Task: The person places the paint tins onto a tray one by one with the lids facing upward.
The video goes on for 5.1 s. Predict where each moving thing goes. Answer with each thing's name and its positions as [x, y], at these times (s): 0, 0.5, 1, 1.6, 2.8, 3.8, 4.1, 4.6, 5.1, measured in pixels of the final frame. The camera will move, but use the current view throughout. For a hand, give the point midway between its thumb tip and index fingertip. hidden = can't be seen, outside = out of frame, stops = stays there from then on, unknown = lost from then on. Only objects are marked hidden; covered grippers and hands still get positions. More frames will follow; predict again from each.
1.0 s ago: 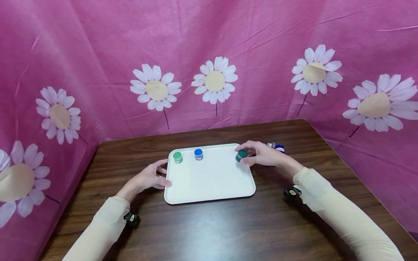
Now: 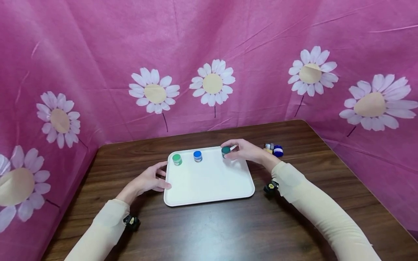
dark green paint tin: [226, 152] [222, 152] [218, 150] stops
right hand: [227, 153] [223, 153] [219, 151] [218, 152] [218, 150] [218, 150] [218, 150] [220, 149] [232, 147]

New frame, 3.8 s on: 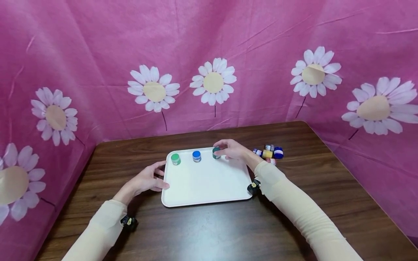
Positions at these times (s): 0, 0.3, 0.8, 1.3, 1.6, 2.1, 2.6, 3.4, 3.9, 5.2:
red paint tin: [272, 161] [272, 161] [272, 161] [272, 161] [272, 161] [269, 163] [271, 167] [269, 171] [270, 174] [257, 149]
right hand: [218, 150] [218, 150] [220, 150] [232, 148] [248, 148] [270, 159] [274, 168] [272, 176] [273, 179] [260, 151]

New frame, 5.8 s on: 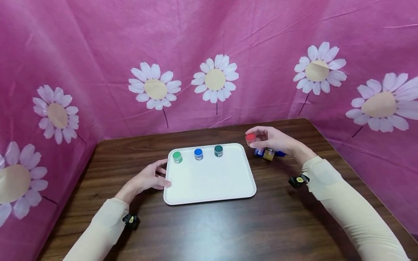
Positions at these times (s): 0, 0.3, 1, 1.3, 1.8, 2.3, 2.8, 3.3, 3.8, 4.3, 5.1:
red paint tin: [251, 139] [252, 140] [249, 144] [245, 143] [239, 146] [234, 148] stops
right hand: [253, 140] [254, 142] [251, 146] [248, 145] [242, 148] [236, 149] [236, 150] [236, 150] stops

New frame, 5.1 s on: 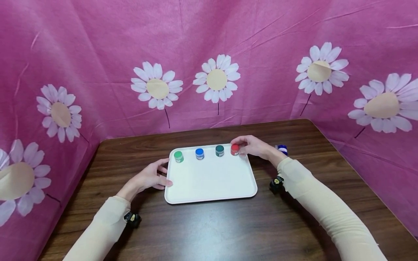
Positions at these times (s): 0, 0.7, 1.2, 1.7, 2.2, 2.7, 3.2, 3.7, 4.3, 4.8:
yellow paint tin: [270, 156] [270, 156] [270, 156] [272, 160] [272, 166] [272, 166] [272, 167] [272, 166] [267, 160] [254, 155]
right hand: [240, 148] [263, 138] [274, 151] [274, 161] [271, 170] [271, 172] [271, 172] [272, 171] [268, 163] [253, 157]

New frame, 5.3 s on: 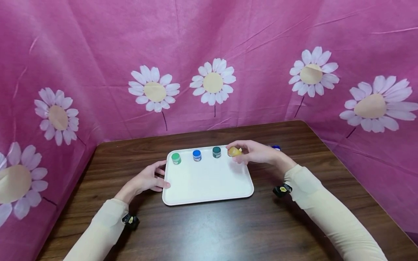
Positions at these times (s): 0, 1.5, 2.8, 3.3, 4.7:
yellow paint tin: [235, 152] [193, 154] [179, 170] [177, 173] [176, 181]
right hand: [234, 156] [193, 157] [179, 174] [178, 177] [178, 183]

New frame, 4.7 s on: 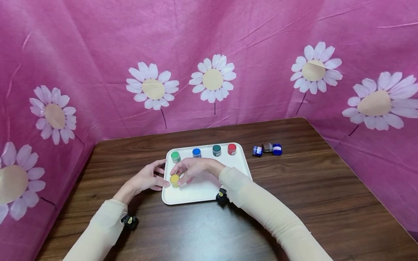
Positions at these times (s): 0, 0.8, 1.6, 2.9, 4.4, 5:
right hand: [177, 182] [187, 172] [243, 147] [258, 158] stops

